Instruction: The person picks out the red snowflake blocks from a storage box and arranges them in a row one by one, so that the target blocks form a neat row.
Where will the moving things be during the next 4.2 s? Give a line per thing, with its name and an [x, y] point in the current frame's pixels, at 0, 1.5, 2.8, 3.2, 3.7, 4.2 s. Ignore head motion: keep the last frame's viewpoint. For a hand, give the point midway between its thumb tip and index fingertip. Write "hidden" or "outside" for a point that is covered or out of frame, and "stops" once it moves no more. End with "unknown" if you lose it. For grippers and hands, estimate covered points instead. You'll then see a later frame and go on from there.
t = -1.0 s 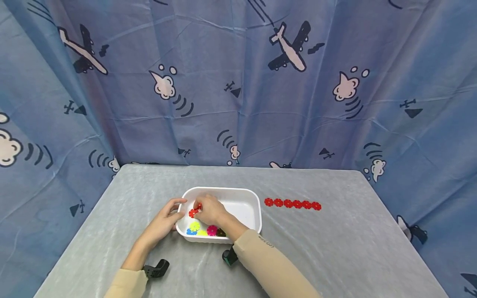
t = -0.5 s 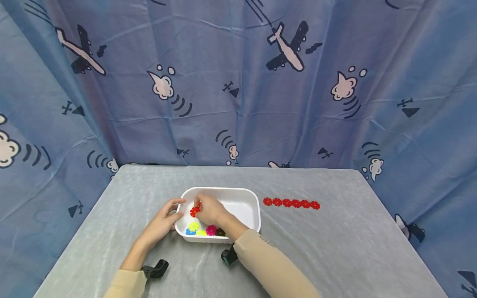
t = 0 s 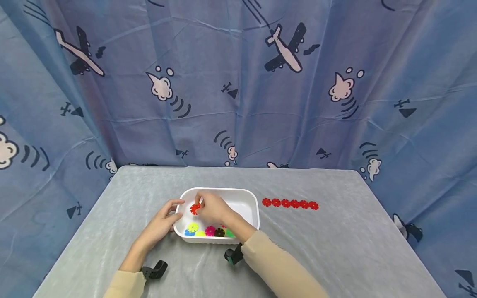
red snowflake block: [195, 209] [245, 198] [312, 197] [321, 201] [322, 206] [323, 206]
right hand: [207, 209] [256, 197] [323, 194] [332, 200] [333, 204] [332, 196]

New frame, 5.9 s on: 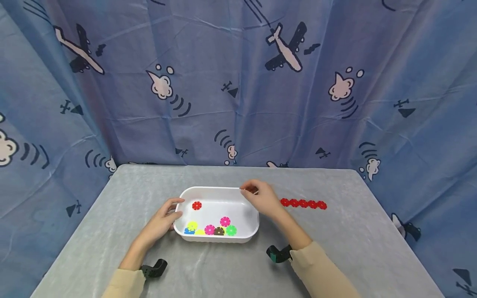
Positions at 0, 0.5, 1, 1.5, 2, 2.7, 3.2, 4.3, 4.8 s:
red snowflake block: [197, 205] [197, 205] [197, 205] [196, 206] [196, 204] [196, 209] [196, 210] [205, 204] [231, 200]
right hand: [249, 190] [230, 193] [215, 198] [203, 203] [205, 205] [206, 210] [207, 210] [215, 204] [240, 201]

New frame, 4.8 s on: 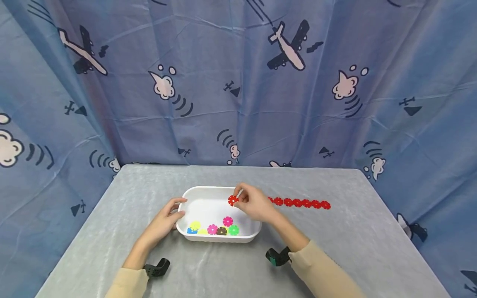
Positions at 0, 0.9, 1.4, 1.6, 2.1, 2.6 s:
red snowflake block: [233, 200] [289, 200] [315, 199] [325, 199] [336, 204] [335, 206]
right hand: [242, 201] [297, 201] [325, 198] [334, 198] [345, 203] [345, 204]

